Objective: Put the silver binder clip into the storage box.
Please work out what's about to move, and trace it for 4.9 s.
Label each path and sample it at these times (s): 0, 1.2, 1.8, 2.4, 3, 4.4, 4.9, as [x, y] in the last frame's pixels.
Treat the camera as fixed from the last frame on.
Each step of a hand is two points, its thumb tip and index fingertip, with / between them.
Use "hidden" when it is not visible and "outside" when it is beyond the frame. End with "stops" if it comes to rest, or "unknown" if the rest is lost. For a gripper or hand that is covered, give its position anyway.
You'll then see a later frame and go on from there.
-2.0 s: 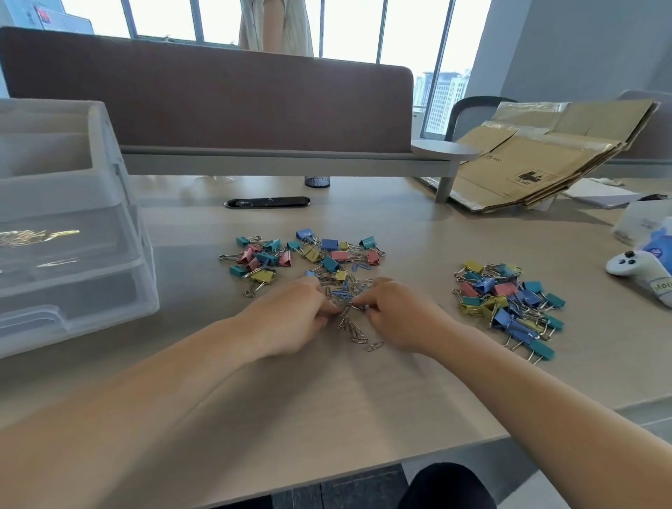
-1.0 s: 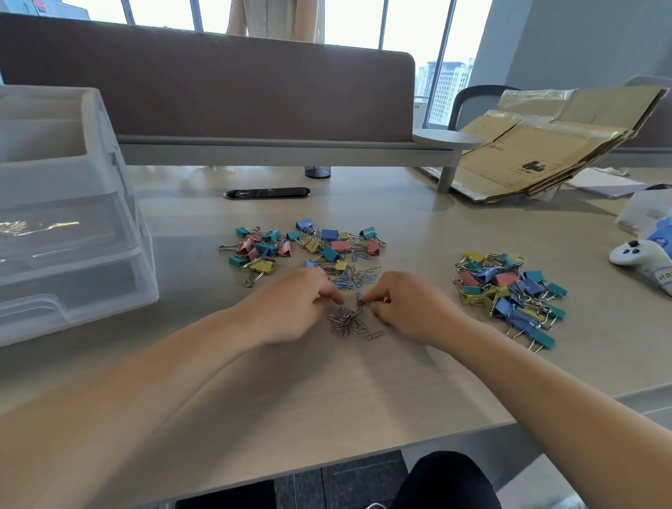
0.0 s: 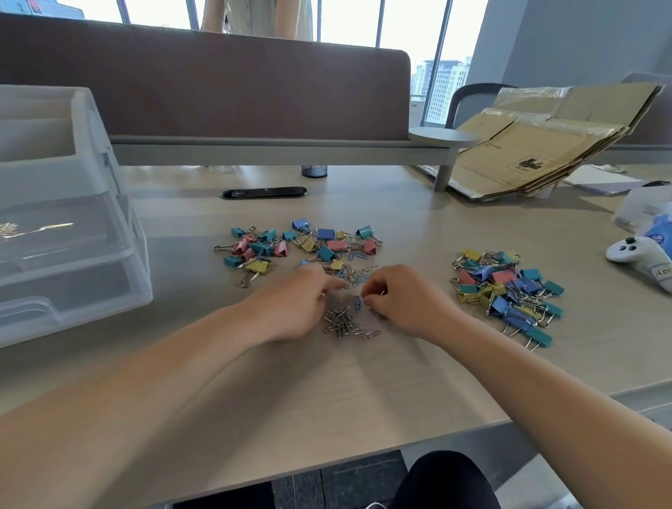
bunch of blue paper clips: [357, 303] [371, 300] [371, 300] [371, 300] [371, 300] [374, 304] [368, 303]
left hand: [322, 287]/[350, 277] [331, 282]/[327, 286] [335, 288]/[340, 285] [337, 285]/[339, 289] [359, 283]/[372, 290] [331, 290]/[354, 297] [326, 291]/[351, 296]
right hand: [367, 296]/[361, 302] [356, 277]/[348, 282] [345, 289]/[345, 296] [365, 288]/[365, 295] [391, 281]/[381, 288] [387, 290]/[366, 296] [371, 292]/[348, 294]

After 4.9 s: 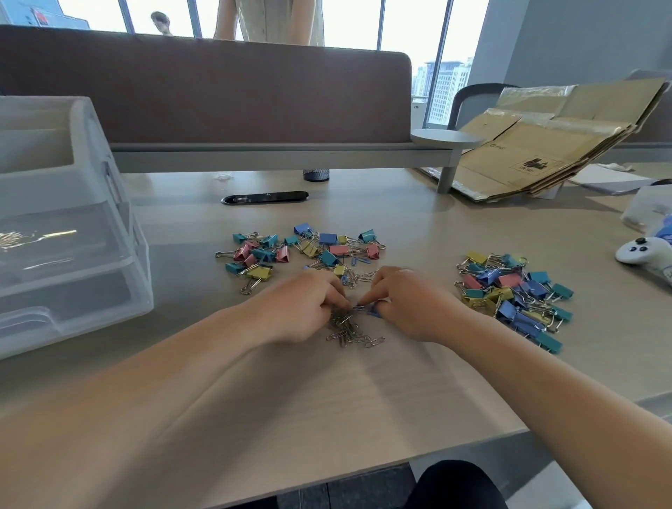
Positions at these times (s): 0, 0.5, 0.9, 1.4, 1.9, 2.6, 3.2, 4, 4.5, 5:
bunch of silver paper clips: [348, 332] [348, 332] [348, 332] [348, 332] [348, 332] [348, 332] [344, 337] [333, 338] [333, 338] [342, 334]
left hand: [329, 298]/[355, 302] [344, 305]/[368, 303] [345, 301]/[356, 299] [355, 303]/[356, 307] [354, 303]/[356, 305] [342, 305]/[345, 303] [319, 313]/[343, 318] [294, 297]/[319, 291] [298, 299]/[312, 299] [343, 349]/[329, 311]
right hand: [374, 298]/[351, 300] [381, 303]/[355, 306] [380, 305]/[357, 311] [369, 304]/[355, 305] [368, 307]/[359, 308] [386, 297]/[376, 297] [371, 305]/[357, 300] [334, 299]/[319, 306] [364, 292]/[345, 302] [381, 315]/[364, 314]

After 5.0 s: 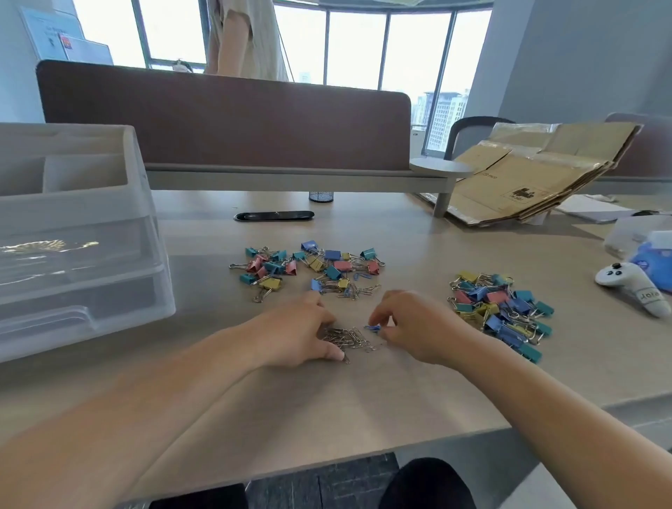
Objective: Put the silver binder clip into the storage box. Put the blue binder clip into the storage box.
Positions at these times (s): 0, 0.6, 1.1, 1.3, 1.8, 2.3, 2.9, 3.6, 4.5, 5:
blue binder clip: [315, 285] [315, 285] [315, 285] [315, 285] [310, 285] [277, 274] [219, 315] [207, 344] stops
small yellow binder clip: [342, 283] [342, 283] [342, 283] [342, 283] [342, 283] [326, 280] [258, 313] [245, 334] stops
bunch of silver paper clips: [345, 339] [335, 344] [316, 346] stops
left hand: [347, 353]/[334, 319] [328, 340]/[332, 332] [308, 295]/[303, 296] [319, 289]/[317, 271] [318, 286]/[313, 276] [282, 272]/[285, 270] [223, 319]/[230, 318] [244, 282]/[258, 268] [226, 283]/[232, 286] [225, 307]/[230, 313]
right hand: [381, 323]/[365, 323] [353, 337]/[343, 333] [341, 293]/[333, 294] [348, 277]/[340, 268] [339, 284]/[343, 281] [325, 277]/[321, 277] [252, 304]/[250, 307] [263, 283]/[255, 273] [267, 289]/[275, 284] [267, 285]/[282, 284]

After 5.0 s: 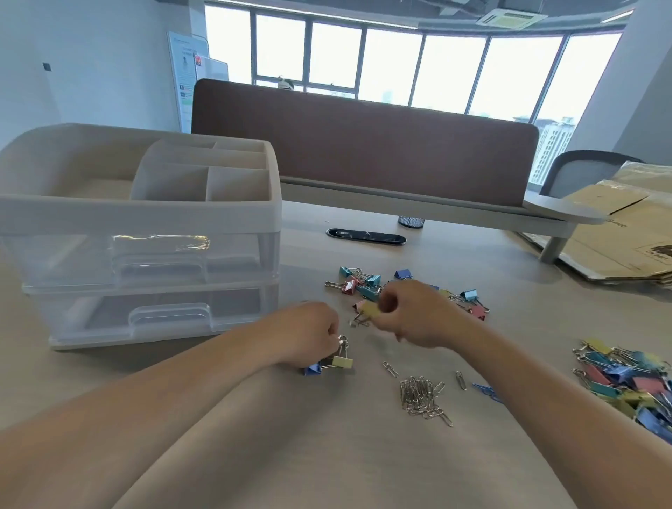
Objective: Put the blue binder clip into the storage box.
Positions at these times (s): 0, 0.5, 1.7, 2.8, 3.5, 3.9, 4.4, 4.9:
large yellow binder clip: [369, 310] [344, 370] [344, 370] [344, 370] [344, 370] [344, 370] [344, 370] hidden
teal binder clip: [433, 311] [433, 311] hidden [432, 308] [488, 291] [476, 303] [501, 298] [588, 351]
left hand: [329, 331]/[331, 338] [326, 303]/[337, 299] [326, 311]/[340, 322] [413, 307]/[407, 306] [448, 296]/[448, 286] [437, 299]/[449, 306] [471, 301]/[466, 295] [558, 350]/[550, 338]
right hand: [373, 316]/[388, 318] [334, 340]/[343, 323] [371, 343]/[374, 344] [435, 315]/[425, 301] [484, 294]/[490, 290] [471, 313]/[481, 302] [501, 308]/[505, 302] [593, 355]/[597, 351]

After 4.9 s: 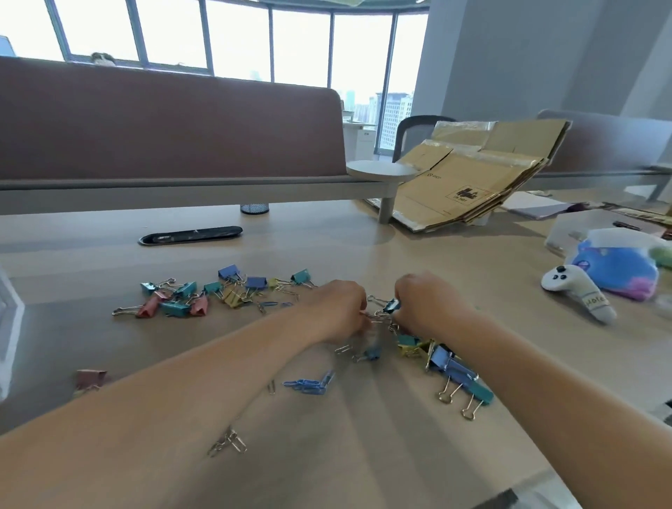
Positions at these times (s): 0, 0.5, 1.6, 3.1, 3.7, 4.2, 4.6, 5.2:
teal binder clip: [392, 306] hidden [366, 301] stops
left hand: [367, 314]/[364, 302] [336, 335]/[354, 335] [264, 366]/[266, 367] [252, 334]/[260, 344] [260, 328]/[263, 322] [268, 330]/[263, 336] [244, 319]/[251, 322] [213, 337]/[218, 335]
right hand: [399, 307]/[402, 303] [360, 311]/[355, 306] [301, 347]/[296, 353] [289, 357]/[289, 359] [284, 326]/[273, 324] [290, 334]/[289, 337] [281, 321]/[278, 319] [252, 329]/[251, 333]

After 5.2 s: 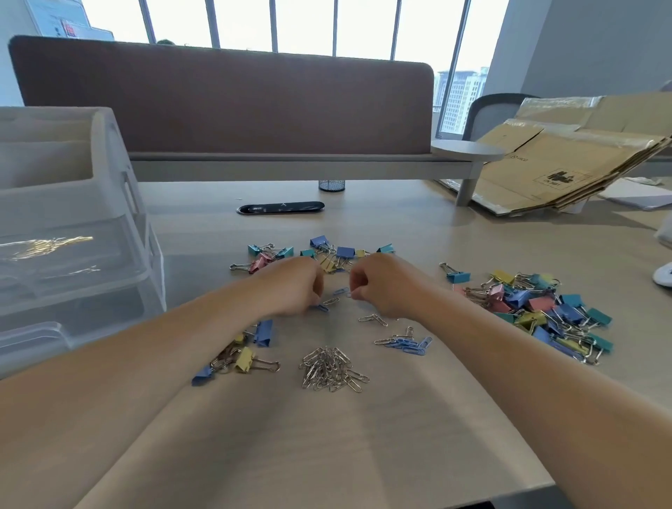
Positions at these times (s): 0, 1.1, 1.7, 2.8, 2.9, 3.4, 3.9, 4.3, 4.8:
left hand: [319, 295]/[321, 293] [316, 285]/[324, 291] [346, 302]/[349, 292] [373, 315]/[380, 311] [381, 326]/[382, 319] [385, 334]/[384, 332] [332, 332]/[335, 331] [349, 321]/[353, 323] [389, 327]/[395, 328]
right hand: [353, 291]/[354, 294] [343, 300]/[338, 303] [359, 295]/[370, 286] [407, 310]/[406, 314] [405, 321]/[412, 320] [402, 325]/[397, 326] [359, 327]/[350, 332] [387, 316]/[381, 320] [420, 333]/[413, 331]

